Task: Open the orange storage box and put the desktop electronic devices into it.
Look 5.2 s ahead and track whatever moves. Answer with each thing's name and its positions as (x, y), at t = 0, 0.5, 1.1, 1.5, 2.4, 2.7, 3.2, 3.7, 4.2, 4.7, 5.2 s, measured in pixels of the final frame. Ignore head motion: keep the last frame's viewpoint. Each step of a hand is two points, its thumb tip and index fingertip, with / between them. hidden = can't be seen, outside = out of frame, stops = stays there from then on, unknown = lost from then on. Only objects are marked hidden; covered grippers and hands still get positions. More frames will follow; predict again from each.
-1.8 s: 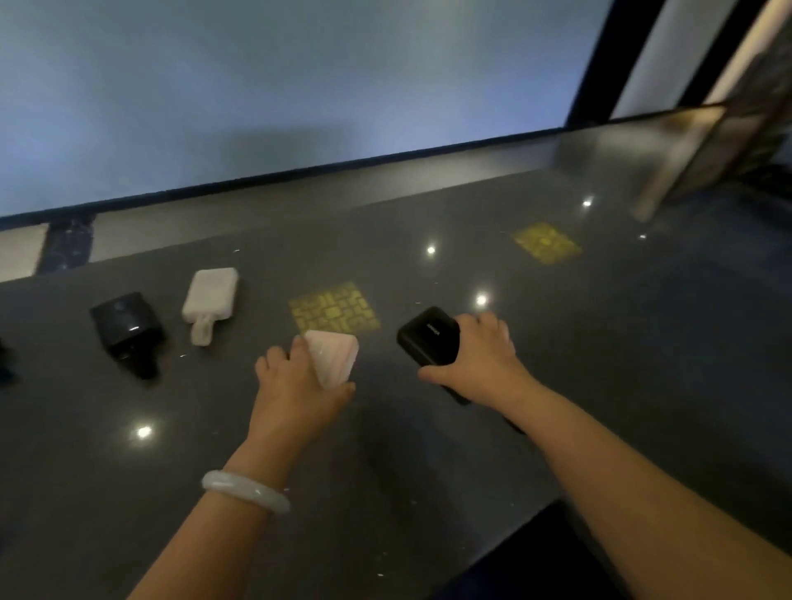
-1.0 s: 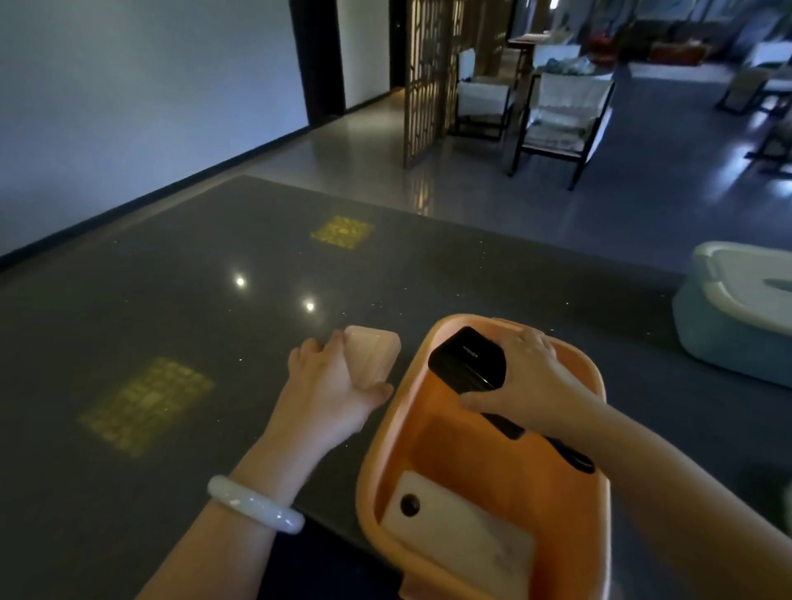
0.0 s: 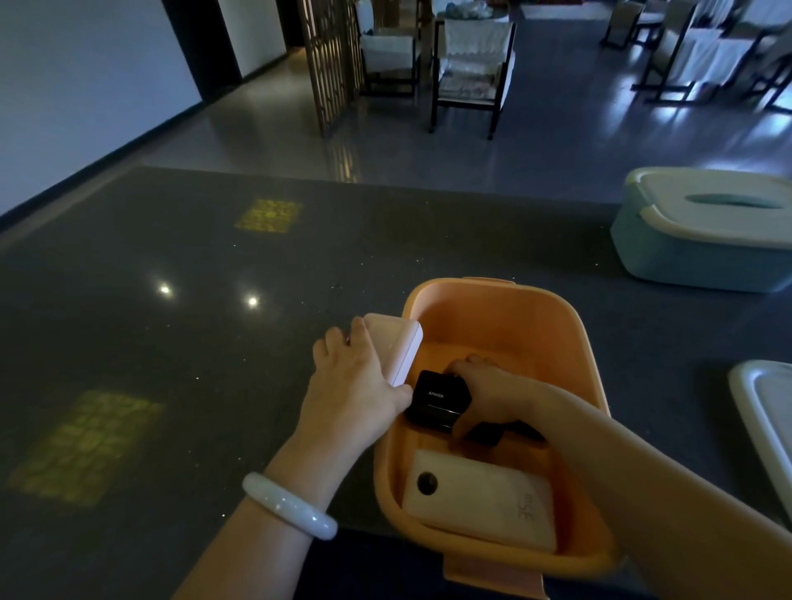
black power bank with strap: (453, 405) (456, 430) (473, 437) (473, 437) (473, 437) (473, 437) (473, 437) hidden hidden hidden hidden
glossy pink power bank: (385, 354) (386, 354) (389, 351) (443, 314) (471, 328) (454, 383) (454, 409) (455, 426) stops
left hand: (411, 382)/(361, 304) (411, 380)/(359, 302) (414, 375)/(358, 301) (472, 331)/(410, 268) (443, 301)/(424, 300) (413, 332)/(404, 334) (411, 331)/(403, 341) (413, 333)/(399, 329) (410, 333)/(398, 333) (411, 333)/(392, 325) (369, 348)/(353, 340)
right hand: (452, 437)/(441, 379) (455, 453)/(431, 393) (438, 405)/(430, 368) (461, 310)/(437, 313) (458, 367)/(463, 307) (464, 418)/(449, 364) (468, 451)/(441, 383) (460, 431)/(432, 383) (462, 439)/(433, 389) (462, 440)/(431, 390) (424, 327)/(415, 318)

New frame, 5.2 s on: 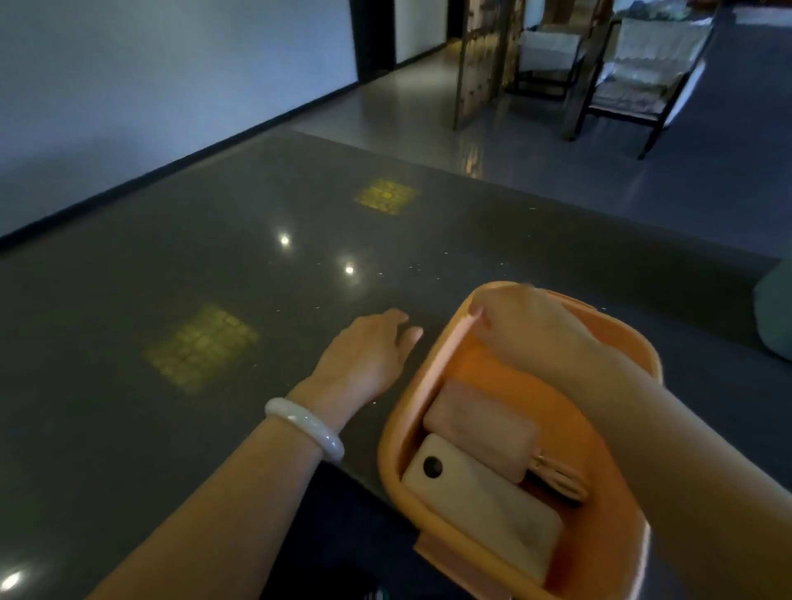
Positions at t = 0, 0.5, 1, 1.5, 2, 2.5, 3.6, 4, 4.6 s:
white power bank with strap: hidden outside outside outside outside outside (471, 259) (537, 327) (505, 372)
black power bank with strap: hidden outside outside outside outside outside (333, 295) (439, 301) (455, 316)
left hand: (418, 324)/(408, 314) (116, 470)/(87, 451) outside outside outside outside (364, 297)/(325, 269) (482, 325)/(444, 282) (478, 340)/(454, 269)
right hand: (477, 321)/(472, 310) (198, 403)/(183, 399) outside outside outside outside (441, 291)/(491, 234) (512, 350)/(553, 296) (504, 392)/(516, 343)

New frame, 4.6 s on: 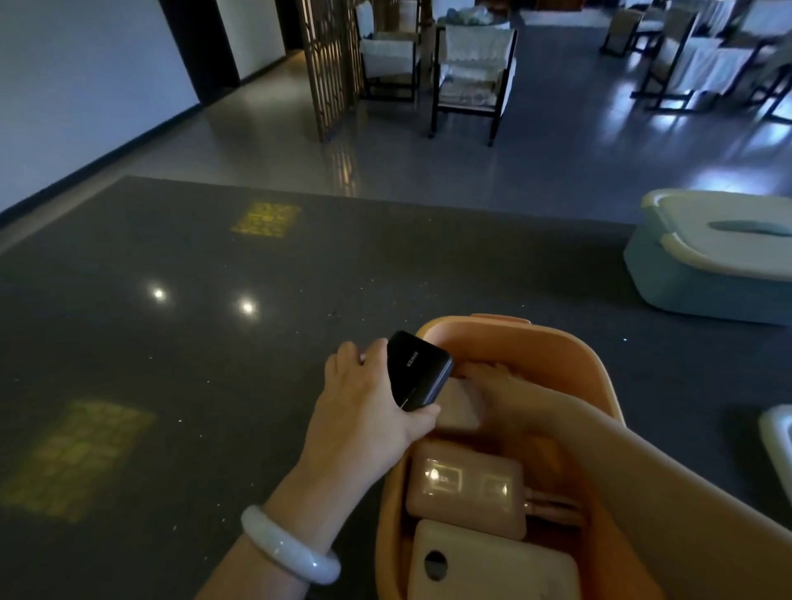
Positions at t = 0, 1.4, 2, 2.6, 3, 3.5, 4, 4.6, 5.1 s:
white power bank with strap: (464, 406) (472, 432) hidden hidden hidden hidden hidden hidden hidden
black power bank with strap: (408, 380) (413, 380) (486, 414) (496, 394) (476, 408) (474, 419) (473, 420) (476, 424) (476, 433)
left hand: (443, 403)/(392, 327) (448, 400)/(393, 330) (457, 356)/(443, 341) (455, 364)/(440, 348) (426, 387)/(409, 344) (422, 389)/(404, 345) (420, 386)/(402, 344) (420, 387)/(402, 344) (426, 382)/(405, 352)
right hand: (470, 430)/(464, 370) (449, 401)/(436, 379) (499, 364)/(470, 375) (470, 417)/(471, 363) (474, 433)/(451, 381) (462, 427)/(443, 386) (453, 424)/(436, 391) stops

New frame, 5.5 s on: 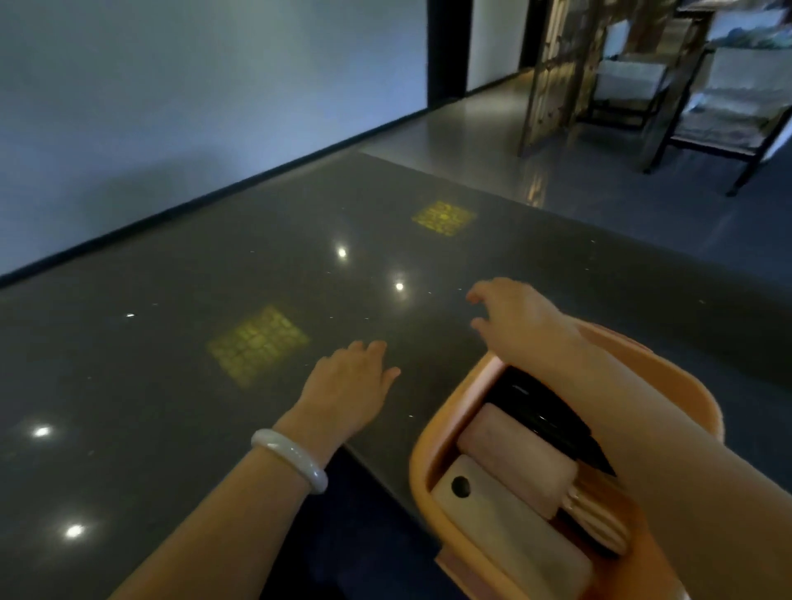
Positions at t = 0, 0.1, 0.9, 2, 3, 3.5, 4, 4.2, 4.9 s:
black power bank with strap: hidden hidden outside outside outside outside outside outside (189, 337)
slim black device with screen: hidden hidden outside outside outside outside outside outside (99, 406)
left hand: (398, 363)/(381, 337) (358, 372)/(341, 347) outside outside outside outside outside outside (156, 410)/(131, 361)
right hand: (471, 318)/(468, 297) (417, 330)/(412, 309) outside outside outside outside outside outside (181, 371)/(218, 330)

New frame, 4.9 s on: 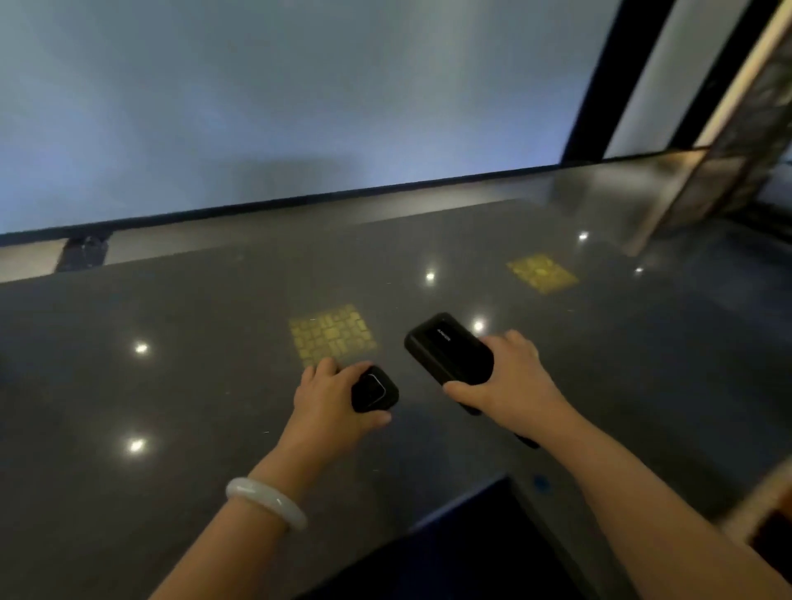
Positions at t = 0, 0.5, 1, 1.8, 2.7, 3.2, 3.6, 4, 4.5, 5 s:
black power bank with strap: (454, 355) outside outside outside outside outside stops
slim black device with screen: (365, 392) (694, 449) outside outside outside outside outside outside outside outside
left hand: (392, 409)/(371, 352) (698, 480)/(683, 404) outside outside outside outside outside outside outside outside
right hand: (442, 385)/(468, 354) (781, 487)/outside outside outside outside outside outside outside outside outside

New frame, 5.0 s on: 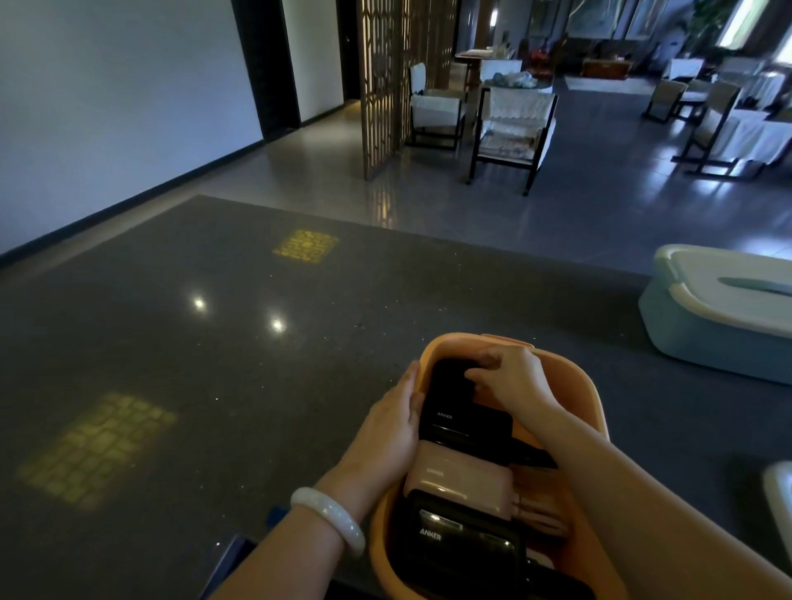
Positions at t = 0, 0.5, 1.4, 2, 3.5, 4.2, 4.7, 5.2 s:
left hand: (423, 389)/(418, 355) (427, 389)/(426, 355) (140, 563)/(95, 528) unknown
right hand: (469, 367)/(469, 356) (484, 369)/(481, 350) (191, 502)/(157, 473) outside unknown

